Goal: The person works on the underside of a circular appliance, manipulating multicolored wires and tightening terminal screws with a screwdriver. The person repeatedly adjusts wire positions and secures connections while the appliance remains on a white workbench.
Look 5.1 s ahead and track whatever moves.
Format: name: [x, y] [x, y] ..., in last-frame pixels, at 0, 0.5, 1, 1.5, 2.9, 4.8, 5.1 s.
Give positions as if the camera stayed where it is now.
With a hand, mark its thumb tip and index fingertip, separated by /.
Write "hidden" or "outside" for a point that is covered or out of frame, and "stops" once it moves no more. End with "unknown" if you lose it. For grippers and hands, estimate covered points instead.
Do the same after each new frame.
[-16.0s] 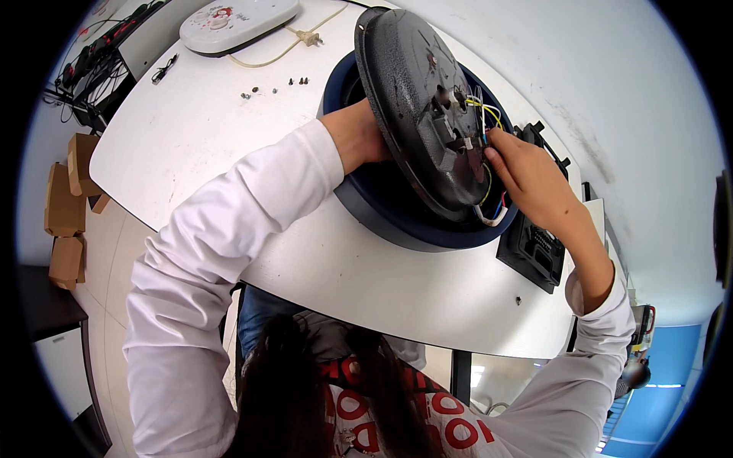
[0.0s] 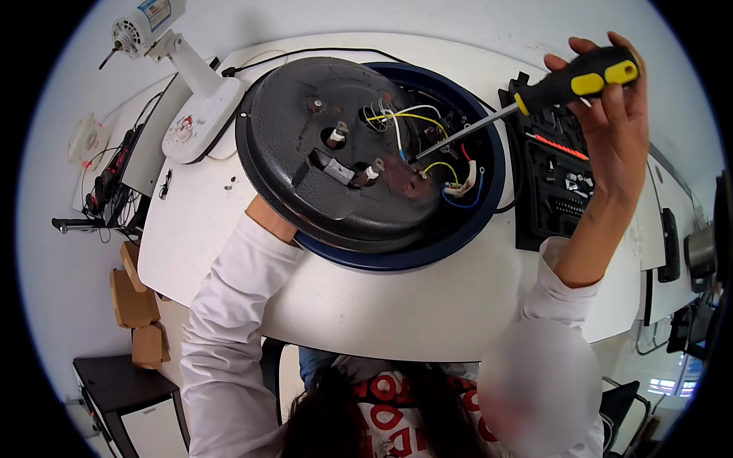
black and yellow screwdriver: [550, 94] [554, 110] [558, 107] [543, 99] [557, 106] [506, 164] [490, 163]
red wire: [465, 152] [465, 152] [465, 152] [465, 152] [465, 152] [447, 207] [455, 212]
right hand: [613, 79]/[598, 34] [588, 65]/[596, 67] [595, 100]/[576, 36] [559, 98]/[566, 50] [569, 95]/[575, 37] [493, 180]/[497, 147] [482, 182]/[478, 152]

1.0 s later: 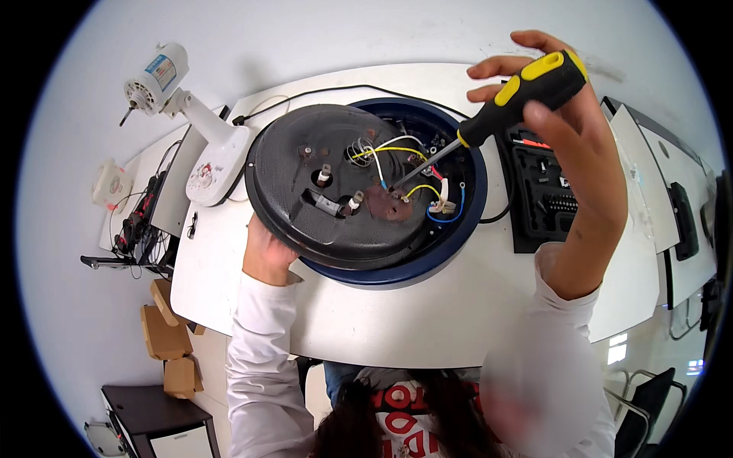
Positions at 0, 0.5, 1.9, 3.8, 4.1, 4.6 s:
black and yellow screwdriver: [498, 114] [483, 111] [488, 116] [483, 176] [472, 177] [469, 194]
blue wire: [455, 219] [455, 219] [455, 219] [455, 219] [455, 219] [436, 231]
red wire: [436, 173] [436, 173] [436, 173] [426, 224] [435, 226] [437, 217]
left hand: [270, 191]/[292, 177] [235, 188]/[263, 167] [363, 205]/[370, 187] [400, 245]/[409, 232] [410, 252]/[420, 238] [424, 209]/[428, 197]
right hand: [527, 98]/[507, 39] [493, 107]/[501, 57] [487, 105]/[500, 42] [473, 193]/[471, 161] [468, 195]/[460, 168] [448, 237]/[448, 193]

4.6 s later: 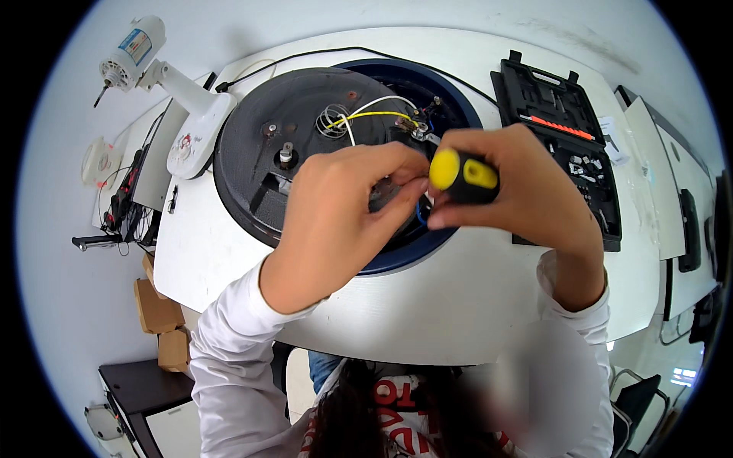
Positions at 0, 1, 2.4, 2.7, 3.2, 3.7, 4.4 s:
black and yellow screwdriver: [463, 176] [482, 142] [419, 179] [423, 177] [456, 162] [474, 153] [481, 154]
blue wire: [421, 215] [424, 173] [376, 188] [383, 202] [385, 175] [390, 186] [387, 158]
red wire: [421, 203] [424, 179] hidden hidden hidden [425, 177] [434, 176]
left hand: [406, 190]/[412, 176] [417, 188]/[411, 174] [355, 185]/[355, 170] [359, 229]/[364, 221] [350, 217]/[360, 206] [368, 251]/[387, 234] [360, 202]/[365, 191]
right hand: [433, 227]/[436, 173] [432, 170]/[445, 142] [391, 199]/[405, 173] [396, 196]/[403, 171] [423, 183]/[433, 162] [438, 177]/[447, 152] [447, 179]/[458, 158]

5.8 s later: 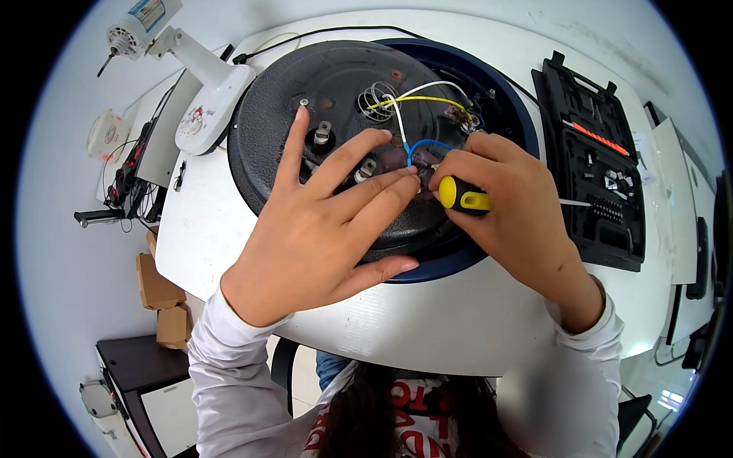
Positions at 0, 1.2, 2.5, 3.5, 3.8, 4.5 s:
black and yellow screwdriver: [467, 197] hidden [577, 286] [483, 181] stops
small dark screw: hidden [579, 304] [535, 274] [419, 191] [419, 190] [412, 186]
left hand: [409, 266]/[408, 183] [411, 252]/[408, 194] [383, 184]/[402, 179] [396, 182]/[405, 180] [394, 186]/[401, 182] [379, 209]/[396, 185]

